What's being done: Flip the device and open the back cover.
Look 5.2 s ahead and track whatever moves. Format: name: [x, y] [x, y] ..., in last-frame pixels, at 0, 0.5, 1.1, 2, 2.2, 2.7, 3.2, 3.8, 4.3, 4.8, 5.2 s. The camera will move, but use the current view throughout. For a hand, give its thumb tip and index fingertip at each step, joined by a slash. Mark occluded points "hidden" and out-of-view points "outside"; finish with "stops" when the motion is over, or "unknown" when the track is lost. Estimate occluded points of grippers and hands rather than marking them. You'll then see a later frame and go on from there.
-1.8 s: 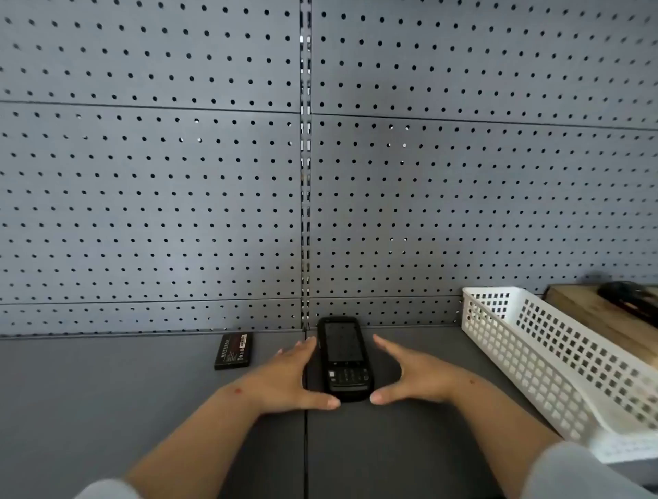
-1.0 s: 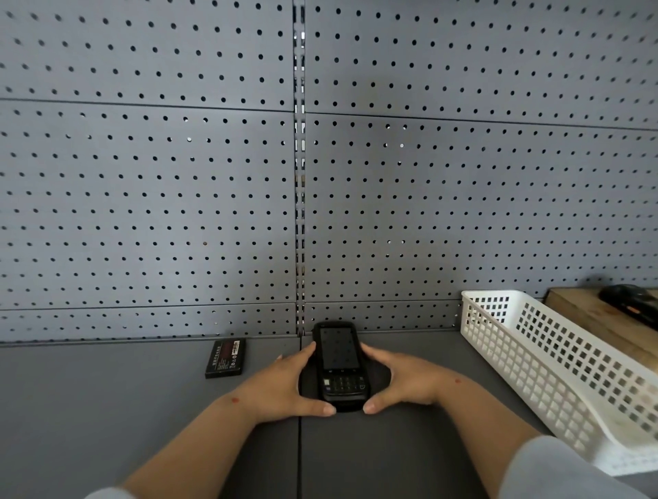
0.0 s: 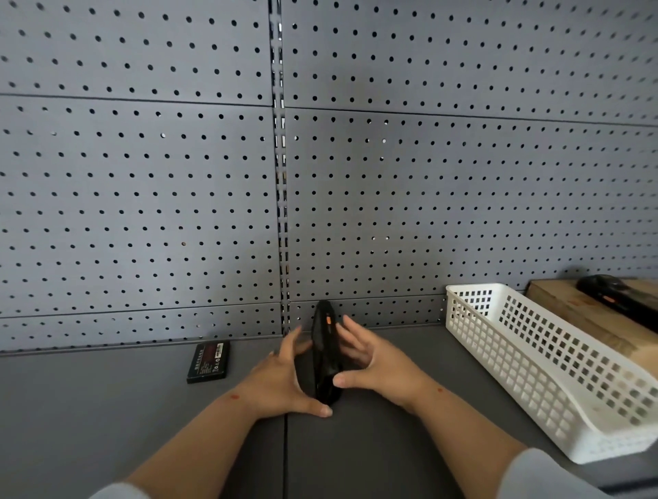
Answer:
black handheld scanner: [326, 353] [310, 357] [316, 361] stops
left hand: [336, 419]/[306, 321] [325, 410]/[295, 316] [320, 408]/[297, 333] [320, 403]/[299, 330] [318, 405]/[298, 330] [317, 403]/[299, 331] [316, 401]/[300, 330] [316, 402]/[300, 330] [315, 403]/[299, 331] [317, 402]/[299, 330] [303, 350]/[302, 327]
right hand: [336, 387]/[345, 319] [327, 396]/[330, 335] [330, 395]/[334, 333] [335, 331]/[328, 326] [334, 329]/[329, 325] [332, 329]/[335, 331] [343, 329]/[337, 331] [339, 328]/[337, 333] [331, 325]/[340, 337] [328, 350]/[332, 327] [331, 400]/[334, 332]

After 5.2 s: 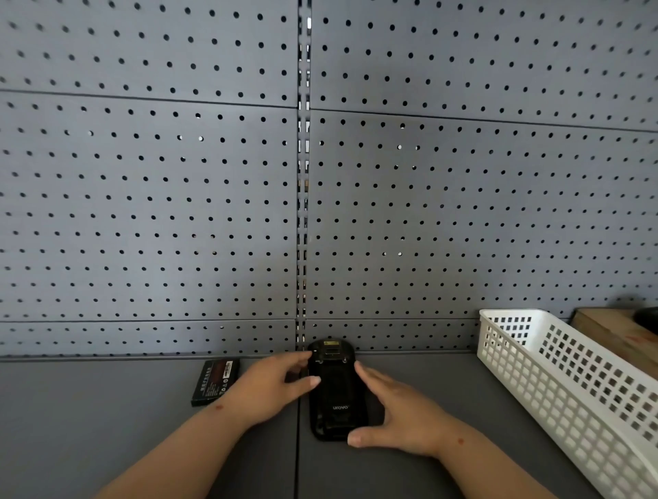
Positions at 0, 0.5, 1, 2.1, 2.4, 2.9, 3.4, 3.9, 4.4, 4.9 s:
left hand: [319, 377]/[318, 348] [315, 354]/[318, 333] [316, 351]/[317, 342] [318, 352]/[317, 344] [315, 350]/[317, 344] [316, 350]/[317, 341] [317, 351]/[313, 342] [315, 348]/[311, 341] [316, 349]/[310, 342] [336, 433]/[312, 349]
right hand: [350, 442]/[353, 356] [348, 442]/[352, 357] [349, 441]/[350, 356] [349, 440]/[353, 356] [351, 441]/[353, 357] [350, 441]/[352, 357] [350, 439]/[352, 358] [351, 441]/[351, 357] [350, 439]/[352, 357] [340, 428]/[347, 355]

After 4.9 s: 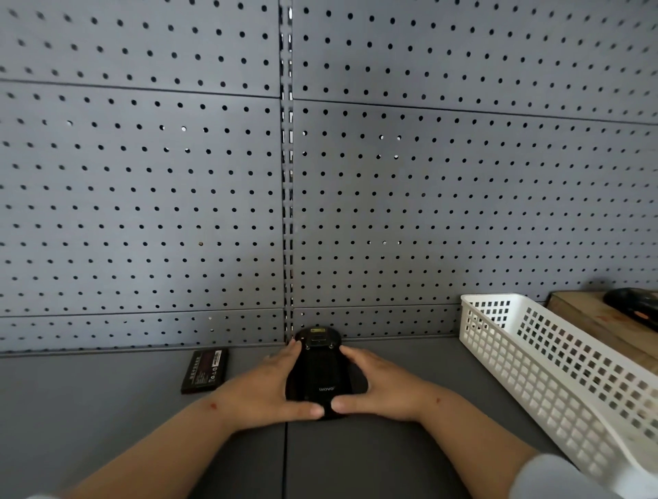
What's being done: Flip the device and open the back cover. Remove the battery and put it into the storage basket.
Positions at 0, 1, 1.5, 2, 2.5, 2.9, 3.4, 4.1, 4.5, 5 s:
black back cover: [324, 377] [325, 378] [324, 359] [400, 377] [405, 383] stops
left hand: [322, 412]/[300, 336] [326, 427]/[301, 339] [326, 426]/[306, 338] [324, 427]/[301, 340] [328, 431]/[302, 339] [325, 425]/[300, 340] [324, 424]/[300, 340] [326, 427]/[301, 340] [327, 432]/[301, 339] [324, 425]/[301, 340]
right hand: [327, 408]/[334, 341] [310, 349]/[318, 340] [320, 329]/[322, 319] [387, 355]/[388, 349] [329, 384]/[327, 339] [328, 391]/[323, 346] [327, 383]/[329, 341] [325, 358]/[325, 350] [293, 369]/[331, 346] [299, 365]/[327, 354]

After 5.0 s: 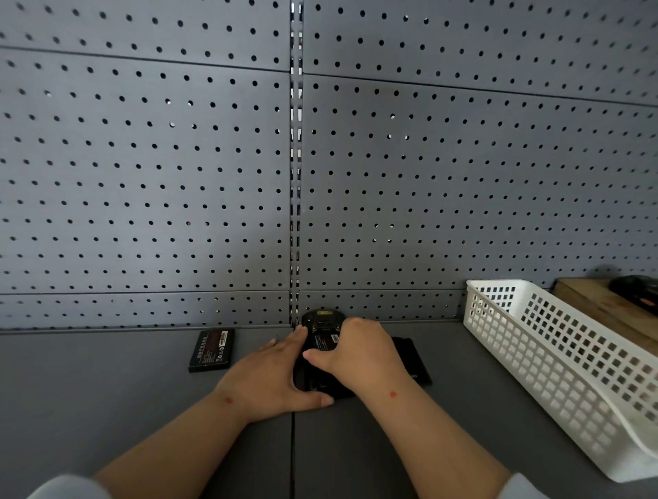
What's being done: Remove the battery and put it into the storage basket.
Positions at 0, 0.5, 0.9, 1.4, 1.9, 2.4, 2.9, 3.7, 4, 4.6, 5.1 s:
black battery with white label: [326, 344] [325, 344] [331, 339] [355, 313] [425, 296] [543, 313] [608, 330] [562, 343] [559, 348] [555, 358] [554, 360]
left hand: [332, 403]/[307, 322] [332, 403]/[306, 321] [336, 410]/[307, 321] [345, 375]/[325, 309] [403, 357]/[387, 308] [489, 366]/[466, 311] [545, 360]/[527, 314] [533, 339]/[511, 296] [545, 343]/[513, 296] [530, 345]/[512, 301] [522, 344]/[508, 301]
right hand: [306, 345]/[333, 336] [311, 358]/[335, 352] [325, 345]/[350, 346] [349, 329]/[365, 323] [416, 318]/[428, 301] [532, 331]/[547, 321] [598, 347]/[609, 338] [554, 356]/[568, 355] [549, 360]/[561, 360] [560, 370]/[563, 374] [566, 378]/[576, 379]

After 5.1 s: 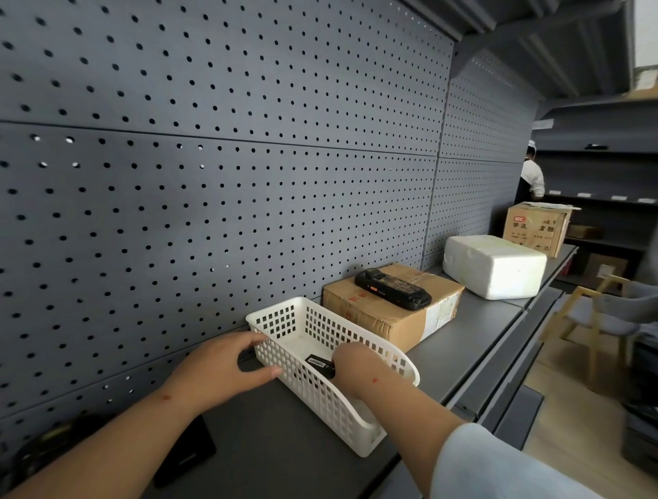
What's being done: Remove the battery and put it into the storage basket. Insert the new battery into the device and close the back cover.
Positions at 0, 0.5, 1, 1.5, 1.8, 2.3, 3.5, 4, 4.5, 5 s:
black battery with red-striped label: outside outside outside outside outside outside outside outside [35, 498] [52, 497]
left hand: [283, 370]/[274, 329] [268, 383]/[255, 336] [163, 433]/[151, 377] outside/[7, 461] outside outside/[9, 485] outside outside outside/[35, 440] outside/[70, 449]
right hand: [333, 376]/[343, 372] [308, 337]/[323, 319] [203, 359]/[223, 314] outside/[87, 416] outside/[86, 432] outside/[82, 436] outside/[85, 440] outside/[84, 442] outside/[61, 443] outside/[65, 470]

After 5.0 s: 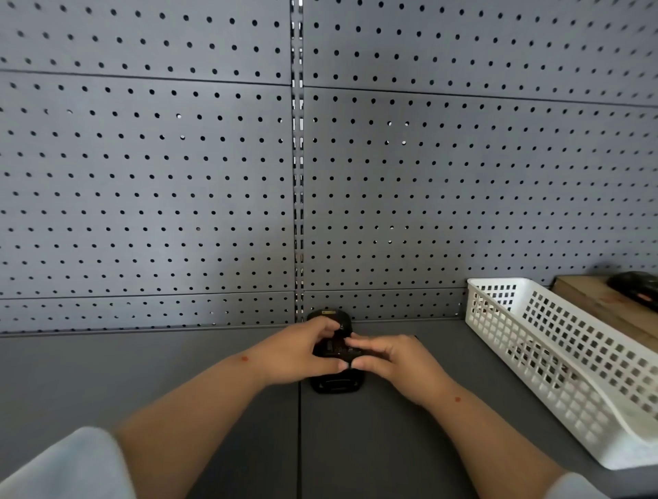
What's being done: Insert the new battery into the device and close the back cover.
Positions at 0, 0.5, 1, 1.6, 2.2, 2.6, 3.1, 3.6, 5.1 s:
black back cover: [409, 350] [409, 350] [409, 350] [409, 350] [409, 350] [409, 358] [382, 321] [330, 340] [335, 353]
left hand: [347, 363]/[343, 325] [336, 358]/[319, 319] [325, 355]/[317, 318] [328, 362]/[335, 332] [332, 368]/[339, 346] [339, 392]/[340, 336] [342, 392]/[314, 315] [341, 393]/[305, 304] [338, 392]/[333, 332]
right hand: [350, 363]/[342, 336] [336, 361]/[336, 334] [342, 355]/[339, 329] [339, 355]/[336, 337] [342, 372]/[335, 340] [404, 373]/[400, 323] [383, 308]/[379, 292] [330, 320]/[329, 310] [343, 332]/[341, 317]

